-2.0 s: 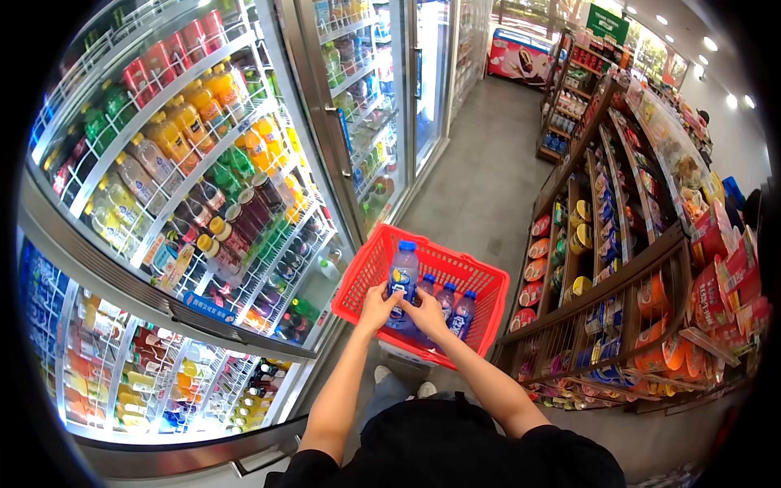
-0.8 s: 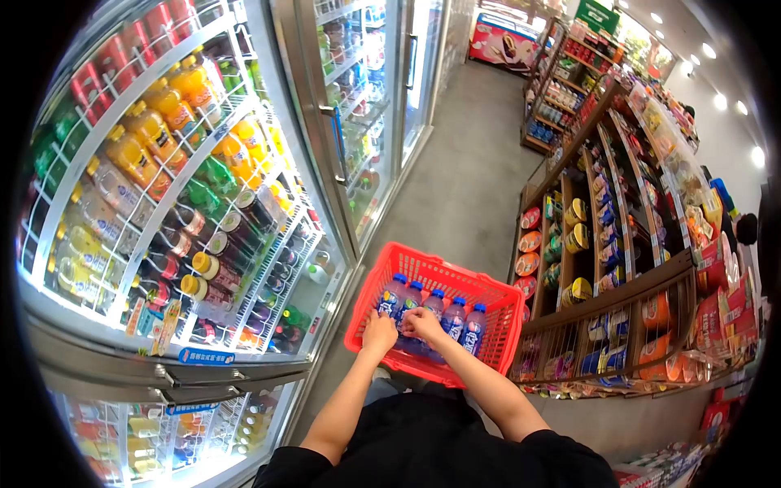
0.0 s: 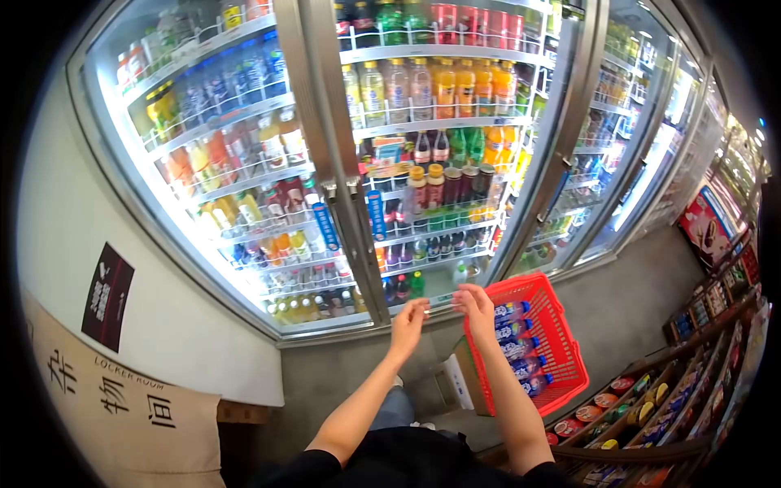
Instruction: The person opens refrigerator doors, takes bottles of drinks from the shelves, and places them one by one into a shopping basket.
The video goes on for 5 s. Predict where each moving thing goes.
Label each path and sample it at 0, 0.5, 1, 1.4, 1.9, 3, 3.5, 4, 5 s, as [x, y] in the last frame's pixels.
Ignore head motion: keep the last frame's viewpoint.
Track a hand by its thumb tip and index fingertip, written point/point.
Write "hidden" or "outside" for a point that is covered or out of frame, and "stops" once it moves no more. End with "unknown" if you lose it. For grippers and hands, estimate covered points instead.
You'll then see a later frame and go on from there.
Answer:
glass refrigerator door with metal frame: [238, 195] [238, 195] [238, 195] [246, 165] [233, 171] [151, 286] [86, 311] stops
left hand: [421, 306]/[426, 300] [326, 277]/[329, 270] [326, 199]/[332, 203] [332, 188]/[337, 211] [332, 194]/[333, 215] [305, 351]/[298, 351] [233, 271]/[243, 271] [190, 307]/[197, 305] [173, 206]/[177, 201]
right hand: [466, 293]/[460, 287] [365, 252]/[359, 250] [358, 198]/[353, 198] [361, 190]/[355, 190] [374, 214]/[367, 213] [336, 302]/[328, 300] [291, 275]/[284, 276] [231, 268]/[227, 269] [195, 201]/[192, 204]

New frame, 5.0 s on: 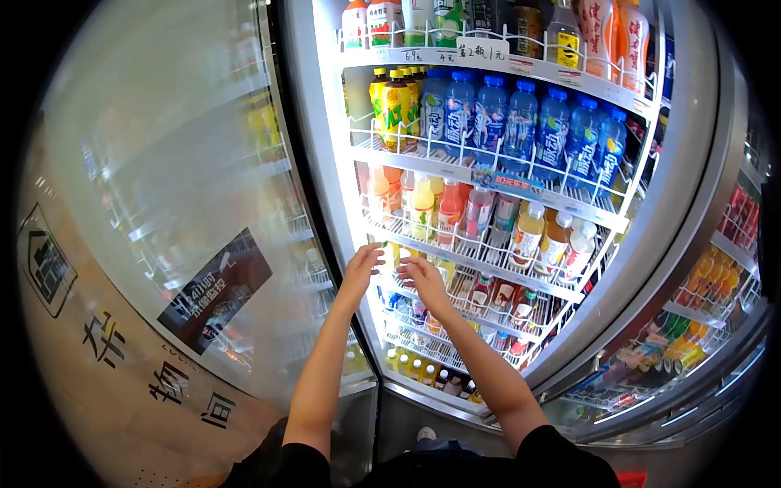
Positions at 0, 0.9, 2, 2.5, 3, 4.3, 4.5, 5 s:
pale pink C100 juice bottle: [382, 195] [377, 189] [383, 223] [411, 295] [470, 366] outside outside outside
left hand: [375, 254]/[381, 247] [366, 182]/[367, 179] [371, 228]/[373, 218] [414, 316]/[407, 296] [452, 388]/[453, 364] outside/[624, 484] outside outside
right hand: [410, 265]/[401, 263] [378, 198]/[390, 176] [387, 201]/[387, 194] [419, 271]/[418, 265] [483, 392]/[486, 367] outside outside outside

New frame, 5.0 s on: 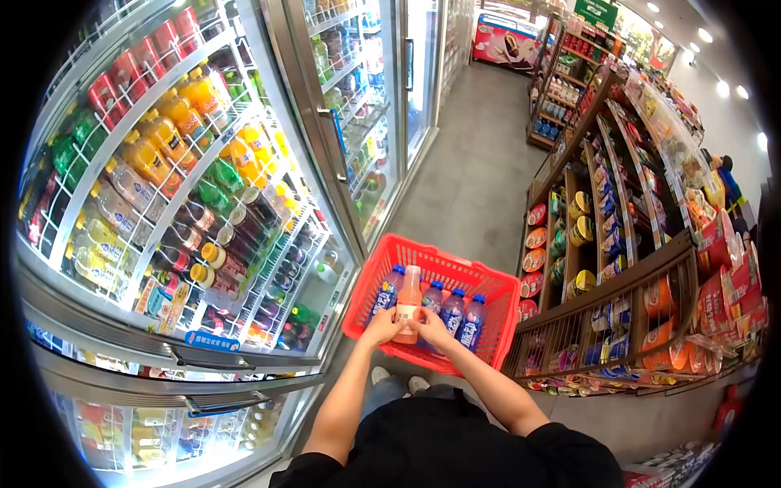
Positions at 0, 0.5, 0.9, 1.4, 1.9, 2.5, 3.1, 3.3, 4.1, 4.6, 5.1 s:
glass refrigerator door with metal frame: [165, 421] [165, 421] [165, 421] [165, 421] [165, 421] [91, 440] [104, 457] hidden hidden hidden hidden
left hand: [407, 323]/[401, 314] [406, 318]/[404, 304] [397, 288]/[396, 280] [308, 341]/[312, 332] [229, 419]/[221, 413] [165, 371]/[185, 387] [169, 385]/[188, 403] [188, 410]/[210, 427] outside outside outside
right hand: [407, 323]/[413, 308] [413, 322]/[428, 309] [420, 293]/[427, 277] [357, 316]/[348, 305] [245, 388]/[237, 383] [209, 374]/[205, 372] [246, 404]/[240, 402] [254, 409]/[247, 410] [270, 480]/[264, 482] [246, 487]/outside outside

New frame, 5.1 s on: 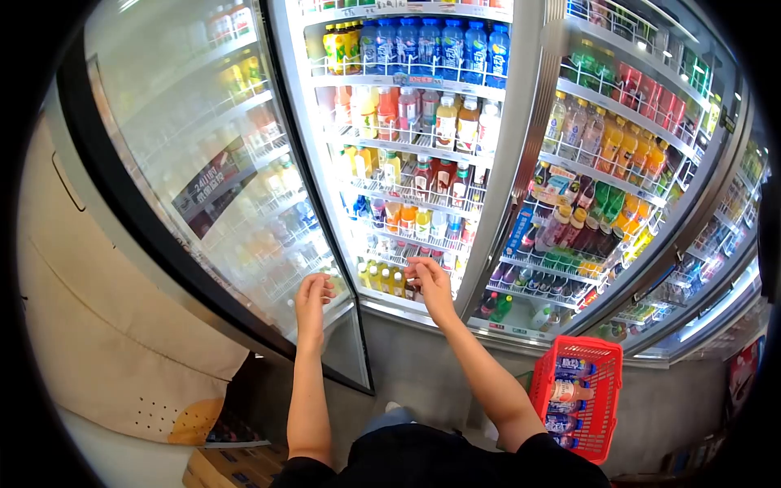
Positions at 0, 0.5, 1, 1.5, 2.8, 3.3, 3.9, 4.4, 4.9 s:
pale yellow C100 juice bottle: [367, 113] [367, 113] [367, 113] [367, 113] [358, 106] [370, 134] [419, 180] [452, 213] [487, 280]
left hand: [320, 279]/[329, 279] [344, 211]/[352, 213] [315, 207]/[322, 210] [345, 153]/[351, 156] [345, 106]/[350, 104] [365, 141]/[360, 129] [409, 184]/[408, 177] [438, 224]/[438, 207] [468, 285]/[475, 269]
right hand: [418, 265]/[408, 262] [395, 230]/[388, 228] [382, 187]/[375, 186] [407, 153]/[400, 152] [366, 112]/[366, 99] [385, 134]/[383, 124] [422, 183]/[429, 166] [461, 211]/[465, 203] [502, 287]/[504, 270]

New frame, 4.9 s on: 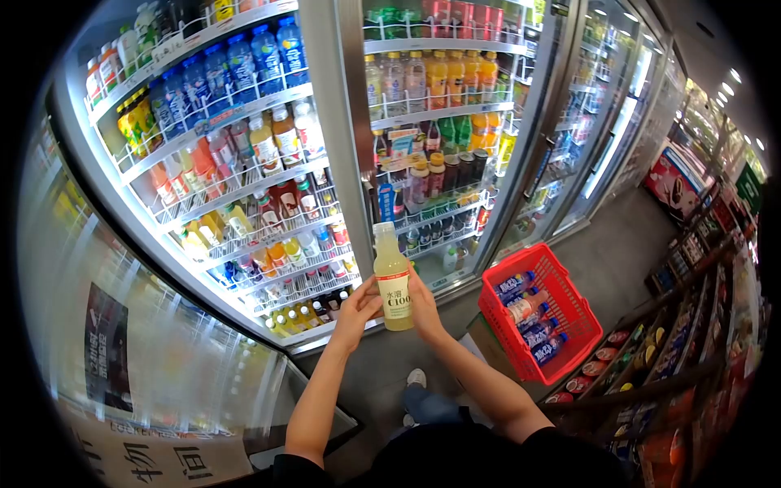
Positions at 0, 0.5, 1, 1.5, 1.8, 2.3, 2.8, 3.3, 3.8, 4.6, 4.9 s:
glass refrigerator door with metal frame: [104, 323] [104, 323] [104, 323] [104, 323] [104, 323] [104, 323] [104, 323] [104, 323] [104, 323] [104, 323] [221, 158]
pale yellow C100 juice bottle: [393, 279] [459, 303] [536, 288] [562, 303] [550, 320] [540, 320] stops
left hand: [379, 297]/[375, 276] [446, 318]/[444, 297] [527, 301]/[523, 285] [560, 316]/[556, 296] [549, 329]/[550, 319] [534, 323]/[537, 317] [534, 314]/[535, 313] [549, 289]/[549, 288] [497, 267]/[495, 259] [339, 201]/[344, 209] [347, 184]/[362, 200]
right hand: [412, 279]/[404, 261] [469, 313]/[473, 291] [546, 299]/[548, 283] [567, 310]/[574, 301] [551, 326]/[556, 322] [540, 323]/[543, 324] [535, 331]/[544, 331] [559, 308]/[562, 303] [544, 278]/[542, 267] [395, 222]/[388, 216] [388, 216]/[382, 212]

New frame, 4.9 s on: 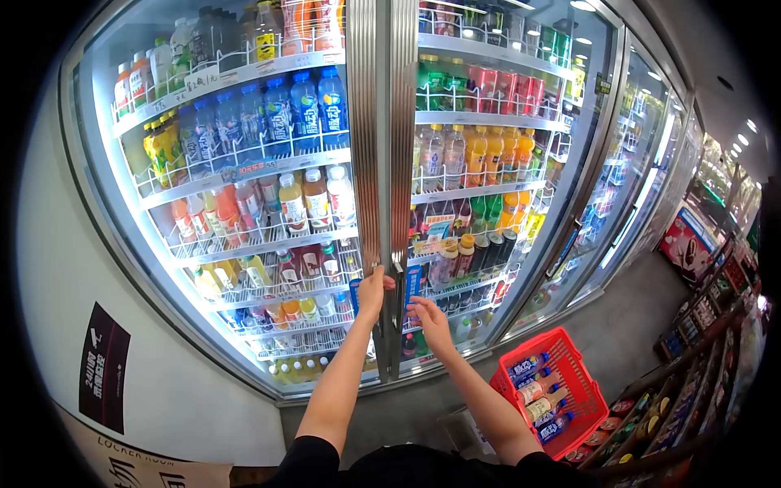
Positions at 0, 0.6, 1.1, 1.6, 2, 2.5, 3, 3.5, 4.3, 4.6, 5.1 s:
glass refrigerator door with metal frame: [250, 226] [255, 241] [253, 266] [250, 388] [71, 338] stops
left hand: [377, 264]/[391, 282] [376, 272]/[379, 296] [383, 315]/[387, 338] [350, 458]/[352, 461] [373, 450]/[369, 445] [289, 393]/[293, 384] [220, 383]/[229, 378] [206, 300]/[212, 293] [199, 217]/[209, 214] [204, 208]/[214, 209] [204, 223]/[208, 213]
right hand: [418, 306]/[411, 299] [421, 347]/[414, 339] [450, 362]/[441, 356] [433, 398]/[422, 393] [398, 411]/[385, 406] [337, 373]/[326, 370] [284, 338]/[274, 336] [260, 288]/[253, 287] [234, 218]/[232, 208] [227, 226]/[232, 205] [236, 232]/[230, 206]

